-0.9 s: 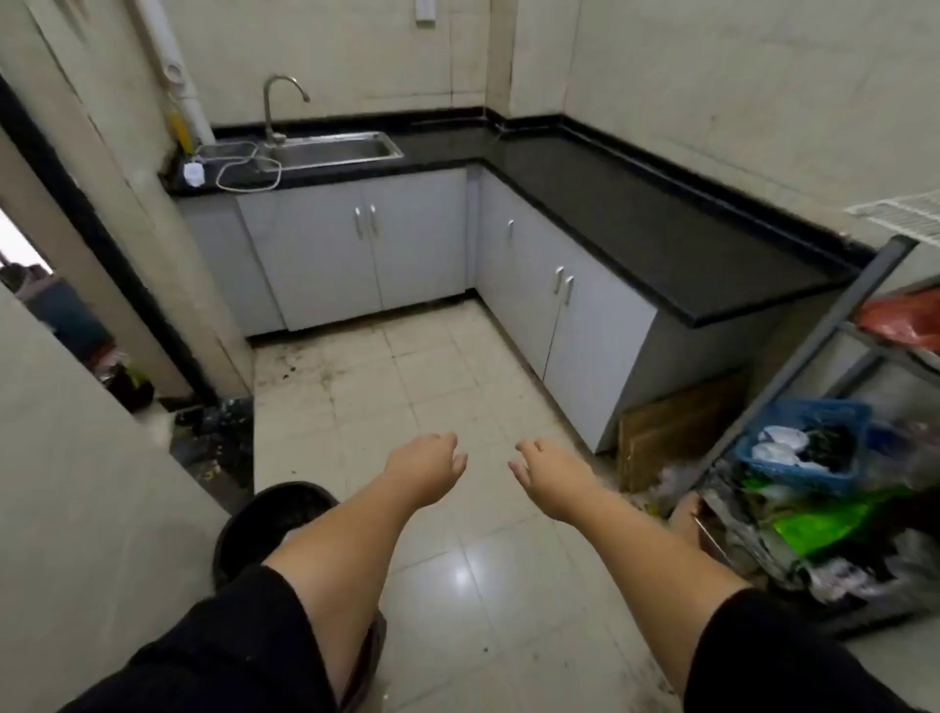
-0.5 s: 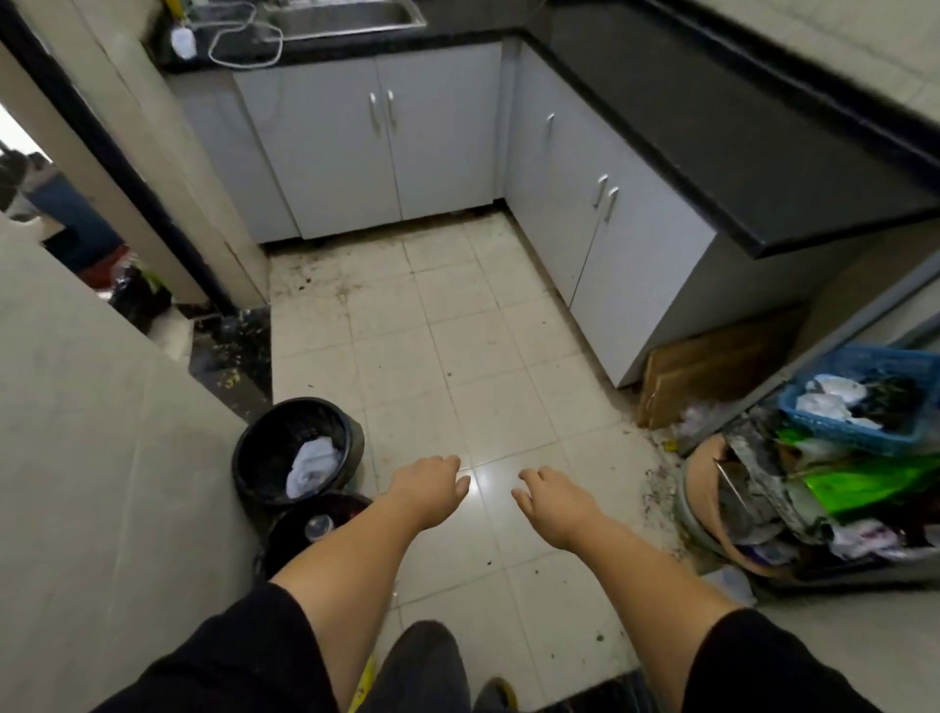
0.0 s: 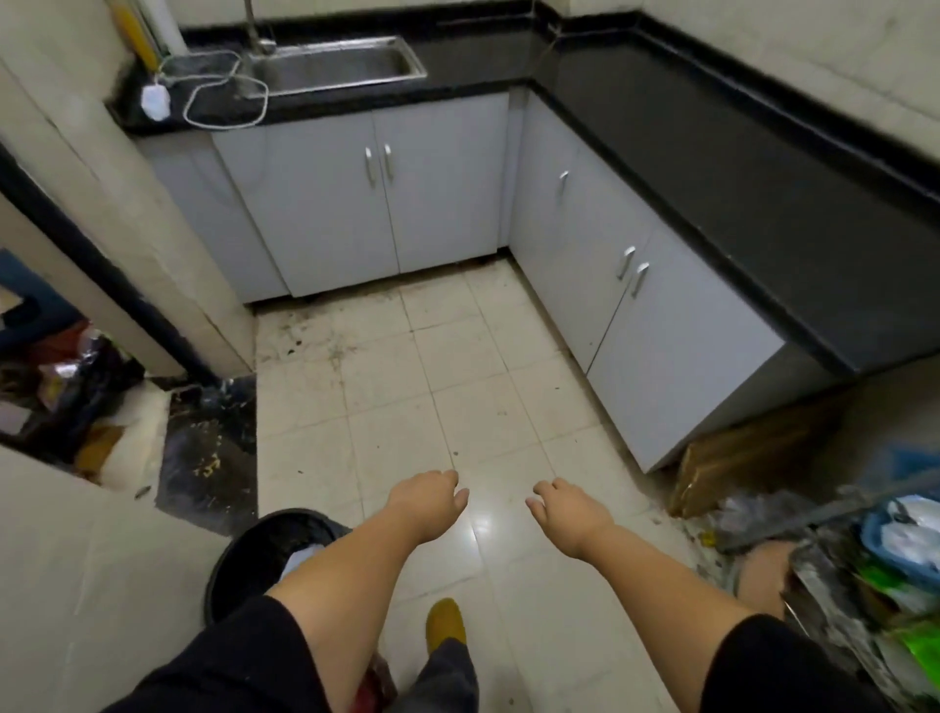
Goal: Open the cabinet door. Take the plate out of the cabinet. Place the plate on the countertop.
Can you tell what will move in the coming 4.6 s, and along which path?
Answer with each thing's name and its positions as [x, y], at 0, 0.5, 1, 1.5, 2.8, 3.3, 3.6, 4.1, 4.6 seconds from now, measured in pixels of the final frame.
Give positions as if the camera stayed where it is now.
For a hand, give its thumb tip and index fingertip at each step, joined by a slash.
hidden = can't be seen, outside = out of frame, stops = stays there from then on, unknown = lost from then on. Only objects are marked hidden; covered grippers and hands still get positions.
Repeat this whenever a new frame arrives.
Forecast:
grey cabinet door: [540, 198] [540, 198] [540, 198] [540, 198] [476, 171] [478, 157] stops
stacked white plates with red floral rims: hidden hidden hidden hidden [551, 108] [572, 186] [554, 172] [516, 141] [562, 76]
left hand: [462, 485]/[449, 481] [470, 281]/[458, 291] [500, 176]/[491, 191] [545, 159]/[543, 169] [469, 172]/[465, 183] [558, 178]/[559, 187] unknown
right hand: [532, 495]/[538, 491] [527, 289]/[533, 299] [545, 171]/[551, 185] [579, 128]/[588, 120] [560, 125]/[560, 122] unknown

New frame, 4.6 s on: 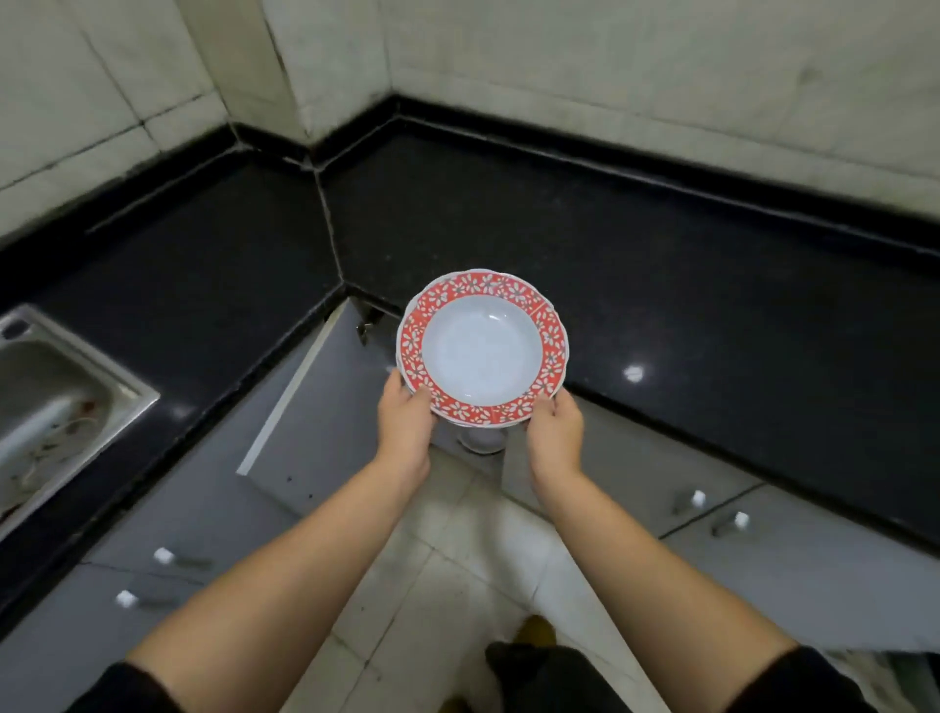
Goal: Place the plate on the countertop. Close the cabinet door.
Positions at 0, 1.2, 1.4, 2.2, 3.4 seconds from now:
grey cabinet door: [323, 412] hidden hidden [329, 432] [445, 402]
stacked white plates with red floral rims: [482, 348] [915, 308] [913, 309] hidden hidden
left hand: [436, 387]/[433, 357] [863, 315]/[831, 309] [811, 311]/[785, 309] [280, 403]/[285, 419] [447, 353]/[436, 341]
right hand: [541, 401]/[529, 380] outside/[939, 354] [931, 356]/[893, 364] [276, 506]/[264, 509] [507, 395]/[504, 400]

